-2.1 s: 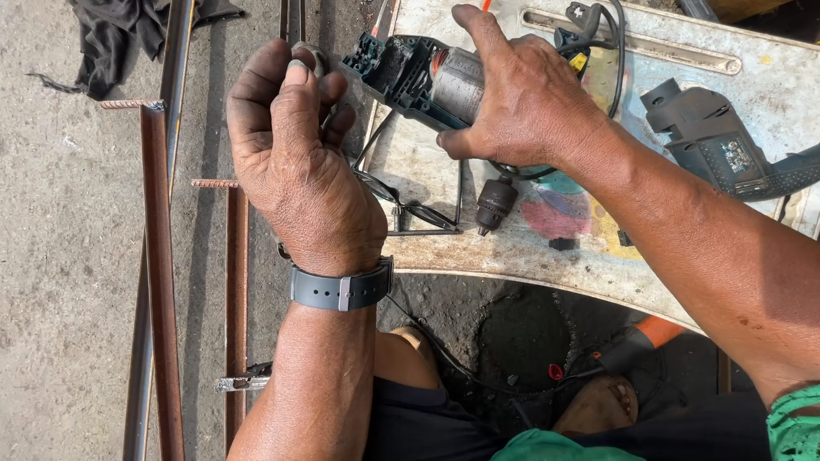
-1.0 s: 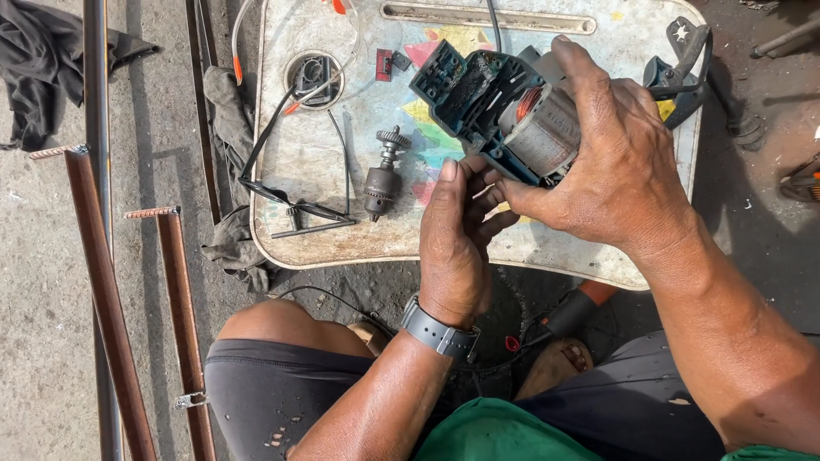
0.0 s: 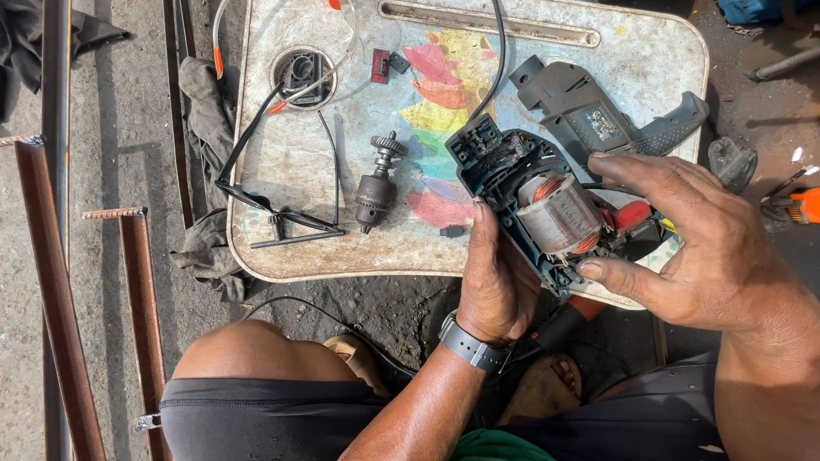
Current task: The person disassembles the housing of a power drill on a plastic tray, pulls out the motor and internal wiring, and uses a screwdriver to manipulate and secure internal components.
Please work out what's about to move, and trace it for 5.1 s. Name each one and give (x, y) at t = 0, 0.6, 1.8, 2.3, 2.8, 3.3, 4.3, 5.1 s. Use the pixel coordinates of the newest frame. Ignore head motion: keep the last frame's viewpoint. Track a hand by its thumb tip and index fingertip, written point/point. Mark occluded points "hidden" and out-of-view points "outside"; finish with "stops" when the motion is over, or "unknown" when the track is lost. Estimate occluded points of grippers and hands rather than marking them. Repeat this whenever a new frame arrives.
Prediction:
open drill body with motor and wiring: (579, 228) (562, 237) (563, 242) (552, 235) (549, 230) (532, 216) (590, 215) (637, 231)
left hand: (478, 206)/(531, 167) (472, 180)/(535, 153) (473, 175)/(523, 142) (473, 175)/(550, 166) (531, 183)/(542, 169) (484, 169)/(501, 150) (529, 256)/(549, 232) (575, 248)/(571, 259)
right hand: (587, 272)/(602, 164) (579, 268)/(552, 166) (577, 286)/(565, 166) (554, 231)/(558, 153) (551, 224)/(557, 145) (653, 207)/(674, 125) (694, 116)/(654, 94) (668, 101)/(623, 100)

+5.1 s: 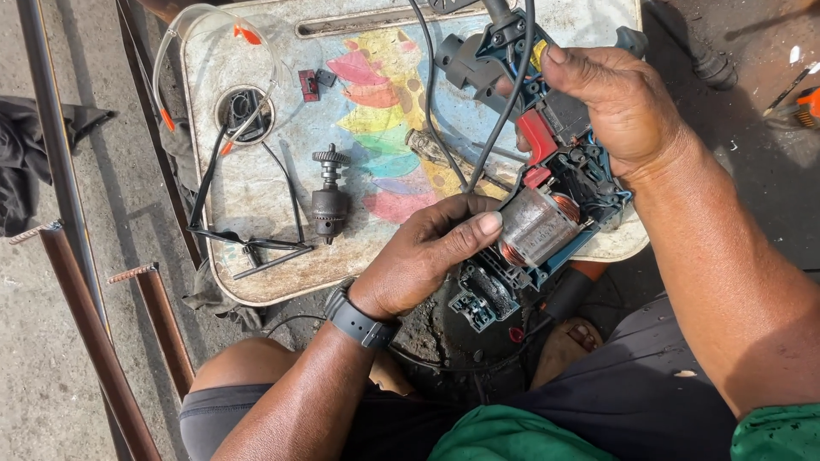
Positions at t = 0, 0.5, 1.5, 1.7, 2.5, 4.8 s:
open drill body with motor and wiring: (557, 192) (509, 192) (209, 67) (206, 73) (163, 101) (252, 128)
left hand: (495, 223)/(503, 233) (503, 219)/(511, 203) (161, 61)/(187, 55) (165, 69)/(183, 68) (125, 75)/(138, 86) (243, 105)/(217, 124)
right hand: (550, 59)/(521, 66) (518, 78)/(490, 69) (508, 180)/(495, 144) (504, 187)/(487, 152) (376, 251)/(367, 227) (483, 208)/(460, 176)

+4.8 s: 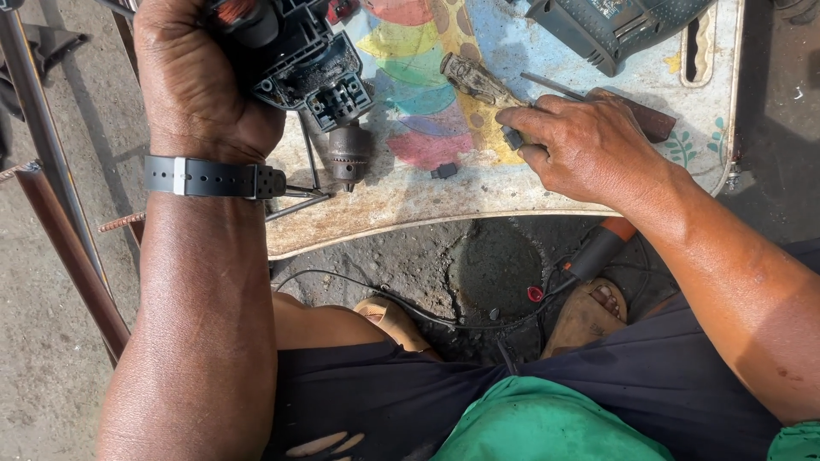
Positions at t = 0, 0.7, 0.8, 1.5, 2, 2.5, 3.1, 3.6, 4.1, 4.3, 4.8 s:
open drill body with motor and wiring: (263, 26) (465, 58) (462, 51) outside outside (460, 48) (465, 53) (500, 94) (510, 109) (513, 116) (526, 123)
small black brush holder: (514, 137) (572, 123) (592, 108) (718, 80) (698, 85) (619, 132) (621, 127) (636, 116) (624, 116) (618, 121) (601, 139)
left hand: outside/(216, 17) (504, 129)/(478, 79) (500, 125)/(474, 76) (425, 54)/(413, 32) (410, 43)/(407, 22) (499, 115)/(477, 71) (503, 122)/(483, 80) (521, 178)/(512, 109) (524, 195)/(519, 108) (527, 200)/(522, 106) (535, 201)/(534, 117)
right hand: (526, 153)/(502, 114) (575, 155)/(574, 92) (601, 145)/(605, 81) (709, 111)/(705, 53) (719, 106)/(683, 54) (604, 160)/(641, 105) (611, 159)/(645, 107) (620, 144)/(667, 90) (611, 138)/(649, 89) (603, 145)/(640, 91) (580, 160)/(616, 107)

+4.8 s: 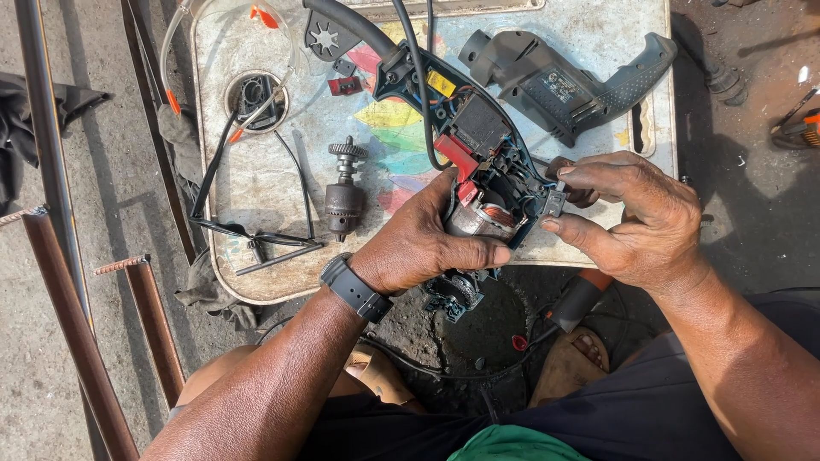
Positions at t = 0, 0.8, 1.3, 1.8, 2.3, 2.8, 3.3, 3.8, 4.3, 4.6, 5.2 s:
open drill body with motor and wiring: (496, 187) (470, 180) (454, 173) (430, 157) (441, 169) (448, 167) (487, 189) (488, 171) (476, 172) stops
small black brush holder: (555, 204) (542, 202) (527, 205) (513, 208) (546, 184) (569, 169) (608, 158) (566, 158) (519, 172) (515, 167) (501, 166)
left hand: (504, 253)/(503, 182) (484, 244)/(484, 182) (469, 228)/(469, 168) (448, 202)/(439, 170) (468, 206)/(446, 178) (480, 201)/(451, 175) (519, 229)/(482, 193) (520, 198)/(484, 179) (508, 207)/(463, 178) (449, 184)/(439, 167) (449, 174)/(457, 168)
right hand: (543, 219)/(568, 177) (524, 222)/(549, 202) (508, 222)/(525, 200) (525, 215)/(511, 192) (558, 204)/(553, 168) (592, 189)/(574, 160) (628, 172)/(612, 183) (575, 175)/(569, 151) (529, 180)/(527, 163) (525, 175)/(524, 155) (508, 168)/(503, 154)

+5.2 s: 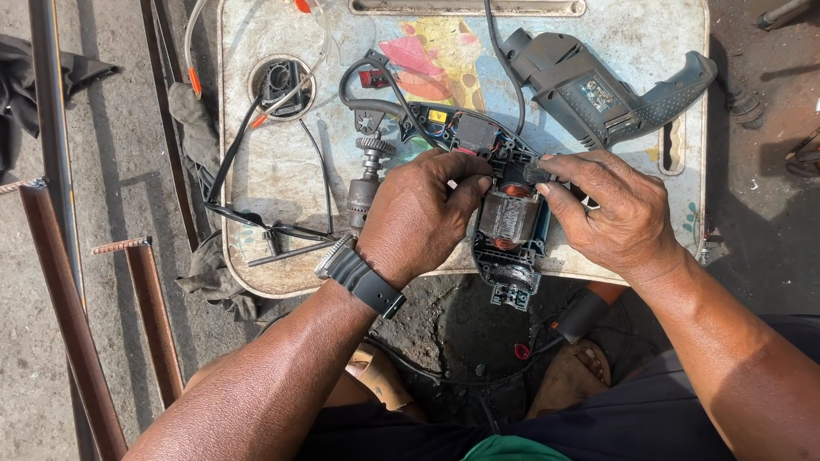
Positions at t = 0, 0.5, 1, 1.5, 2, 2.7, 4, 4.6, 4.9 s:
small black brush holder: (536, 173) (529, 177) (492, 173) (445, 189) (461, 184) (465, 168) (477, 157) (475, 163) (475, 164)
left hand: (482, 178)/(489, 172) (514, 199)/(512, 182) (497, 184)/(485, 176) (446, 201)/(443, 183) (454, 184)/(465, 163) (461, 168)/(464, 156) (477, 167)/(475, 160) (475, 169)/(478, 148) (472, 172)/(474, 151)
right hand: (542, 176)/(539, 161) (538, 182)/(536, 168) (532, 178)/(527, 149) (503, 155)/(491, 148) (502, 149)/(495, 144) (491, 148)/(488, 147) (492, 145)/(491, 147) (485, 149)/(484, 150) (486, 157)/(484, 147)

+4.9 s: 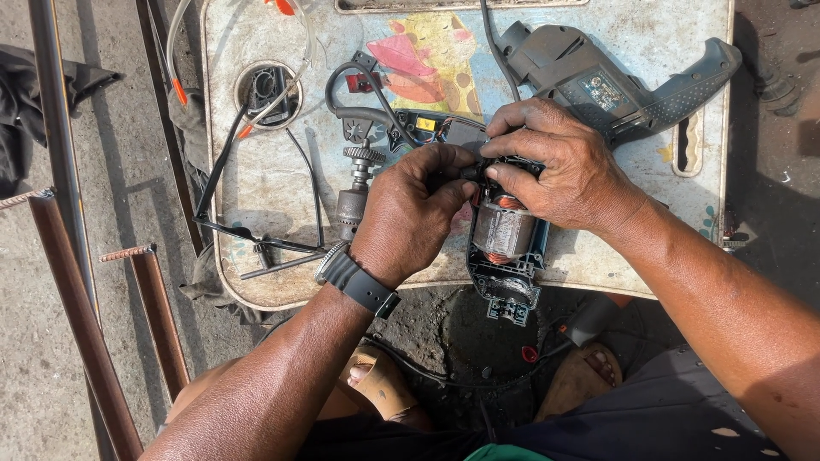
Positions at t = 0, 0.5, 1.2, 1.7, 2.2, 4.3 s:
small black brush holder: (473, 173) (474, 181) (501, 205) (529, 196) hidden (563, 225)
left hand: (469, 182)/(472, 159) (474, 190)/(477, 163) (496, 206)/(507, 189) (514, 217)/(519, 210) (525, 198)/(542, 180) (555, 246)/(566, 210)
right hand: (485, 164)/(482, 154) (493, 184)/(491, 174) (506, 206)/(528, 192) (527, 217)/(543, 179) (533, 196)/(561, 184) unknown

